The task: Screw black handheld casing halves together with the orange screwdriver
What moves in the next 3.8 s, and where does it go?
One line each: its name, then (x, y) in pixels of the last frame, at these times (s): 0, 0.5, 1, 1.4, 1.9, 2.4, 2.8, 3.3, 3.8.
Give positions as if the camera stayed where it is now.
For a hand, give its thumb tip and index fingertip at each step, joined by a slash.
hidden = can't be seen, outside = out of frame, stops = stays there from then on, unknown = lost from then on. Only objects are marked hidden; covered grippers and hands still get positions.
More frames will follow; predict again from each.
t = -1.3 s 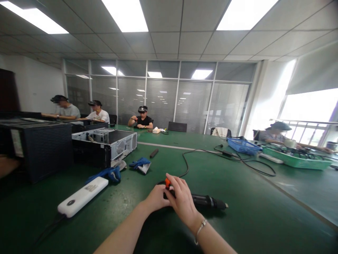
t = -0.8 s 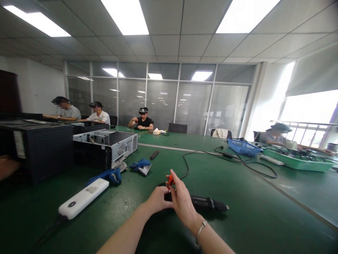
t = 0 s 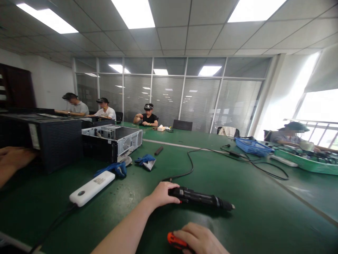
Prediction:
black corded handheld tool body: (198, 198) (201, 197) (199, 197) (199, 197) (254, 197) (267, 200) (278, 202) (295, 216) (295, 216)
black plastic casing half: (193, 194) (196, 193) (194, 193) (194, 193) (248, 191) (263, 191) (276, 190) (251, 195) (246, 194)
right hand: (186, 246)/(173, 234) (194, 245)/(184, 217) (204, 203)/(198, 191) (205, 203)/(202, 193) (248, 197)/(250, 196) unknown

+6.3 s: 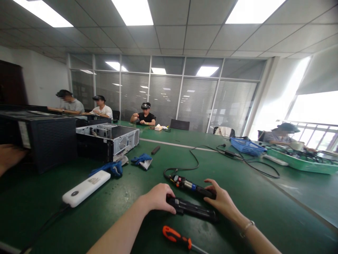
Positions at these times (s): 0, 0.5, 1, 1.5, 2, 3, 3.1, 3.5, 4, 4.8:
black corded handheld tool body: (200, 190) (195, 196) (195, 196) (193, 201) (189, 193) (186, 192) (186, 191) (186, 192) (186, 191) (188, 193)
black plastic casing half: (192, 209) (190, 211) (190, 210) (189, 195) (185, 189) stops
left hand: (176, 216)/(175, 201) (176, 220)/(174, 204) (175, 218)/(174, 202) (175, 201)/(178, 187) (173, 196)/(174, 183) (169, 192)/(172, 179) (169, 191)/(171, 179) (169, 193)/(171, 180) (169, 191)/(171, 179) (172, 196)/(174, 182)
right hand: (209, 198)/(207, 182) (201, 204)/(195, 185) (201, 204)/(198, 193) (201, 205)/(195, 192) (195, 199)/(190, 189) (190, 196)/(185, 186) stops

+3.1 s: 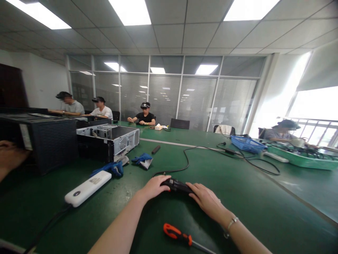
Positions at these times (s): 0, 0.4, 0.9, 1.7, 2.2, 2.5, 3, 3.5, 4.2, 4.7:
orange-handled screwdriver: (190, 241) (190, 241) (190, 241) (190, 241) (190, 241) (190, 241) (165, 230) (184, 202) (193, 182) (189, 181)
black corded handheld tool body: (187, 190) (187, 191) (187, 189) (189, 191) (187, 190) (189, 193) (191, 196) (192, 194) (190, 194) (187, 194)
black plastic casing half: (183, 186) (183, 186) (183, 185) (184, 187) (183, 187) (185, 189) (187, 192) (187, 190) (186, 190) (183, 190)
left hand: (170, 190)/(172, 178) (169, 192)/(172, 179) (170, 190)/(172, 178) (173, 194)/(175, 181) (172, 196)/(174, 181) (173, 198)/(174, 183) (173, 201)/(174, 184) (174, 200)/(174, 183) (178, 190)/(180, 185) (177, 192)/(180, 186)
right hand: (191, 194)/(186, 185) (191, 194)/(185, 184) (191, 193)/(186, 184) (193, 195)/(187, 185) (189, 194)/(186, 186) (190, 196)/(188, 188) (157, 253)/(150, 234) (186, 206)/(183, 199) (192, 186)/(195, 172) (188, 187)/(193, 171)

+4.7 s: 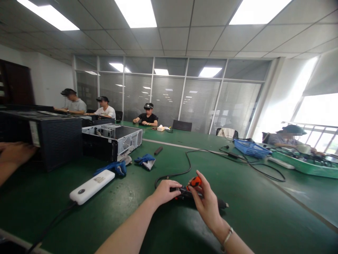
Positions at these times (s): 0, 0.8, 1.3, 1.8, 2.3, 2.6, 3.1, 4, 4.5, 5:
orange-handled screwdriver: (193, 183) (194, 184) (193, 185) (189, 188) (188, 181) (189, 182) (190, 182) (196, 182) (195, 182) (188, 187)
left hand: (181, 194)/(184, 187) (180, 192)/(184, 187) (179, 192)/(184, 187) (179, 192)/(185, 188) (178, 192)/(184, 187) (177, 192)/(184, 187) (176, 191)/(183, 187) (173, 194)/(181, 184) (172, 197)/(180, 181) (173, 196)/(182, 190)
right hand: (193, 189)/(197, 173) (194, 189)/(198, 175) (192, 191)/(196, 176) (190, 194)/(189, 180) (189, 187)/(190, 172) (190, 188)/(192, 172) (191, 188)/(192, 173) (199, 184)/(205, 170) (197, 186)/(202, 171) (189, 193)/(189, 177)

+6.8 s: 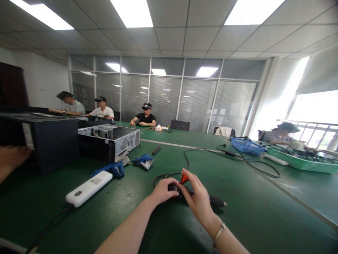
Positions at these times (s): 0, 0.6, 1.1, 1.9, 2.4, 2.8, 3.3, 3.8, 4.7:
orange-handled screwdriver: (183, 181) (181, 181) (183, 181) (183, 181) (182, 182) (182, 183) (189, 178) (195, 177) (194, 177)
black corded handheld tool body: (192, 195) (192, 194) (192, 194) (192, 195) (191, 194) (191, 194) (192, 196) (197, 202) (198, 201)
black plastic casing half: (180, 189) (181, 190) (180, 190) (181, 191) (188, 192) (187, 191) (187, 192) (193, 197) (193, 197)
left hand: (177, 196)/(179, 187) (176, 195)/(179, 187) (176, 195)/(179, 186) (177, 195)/(179, 188) (177, 195)/(179, 188) (177, 194)/(179, 187) (177, 198)/(179, 190) (181, 202)/(183, 193) (181, 201)/(184, 192)
right hand: (185, 185)/(183, 171) (184, 186)/(179, 174) (185, 185)/(183, 172) (185, 187)/(183, 172) (185, 187)/(183, 172) (184, 188)/(182, 174) (191, 181)/(196, 166) (197, 176)/(206, 163) (197, 176)/(204, 163)

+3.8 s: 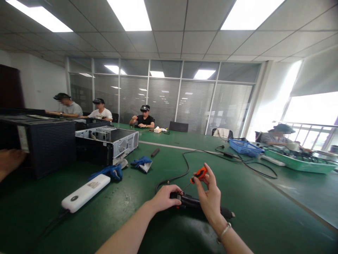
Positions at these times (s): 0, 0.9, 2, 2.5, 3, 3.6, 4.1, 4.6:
orange-handled screwdriver: (194, 179) (194, 179) (191, 174) (188, 177) (188, 176) (188, 177) (187, 176) (190, 176)
left hand: (180, 204)/(183, 196) (181, 204)/(183, 194) (180, 204)/(184, 193) (180, 203)/(184, 193) (180, 203)/(184, 193) (181, 203)/(184, 189) (180, 205)/(183, 186) (180, 205)/(183, 186)
right hand: (196, 178)/(205, 165) (196, 178)/(203, 164) (192, 173)/(196, 160) (189, 177)/(190, 162) stops

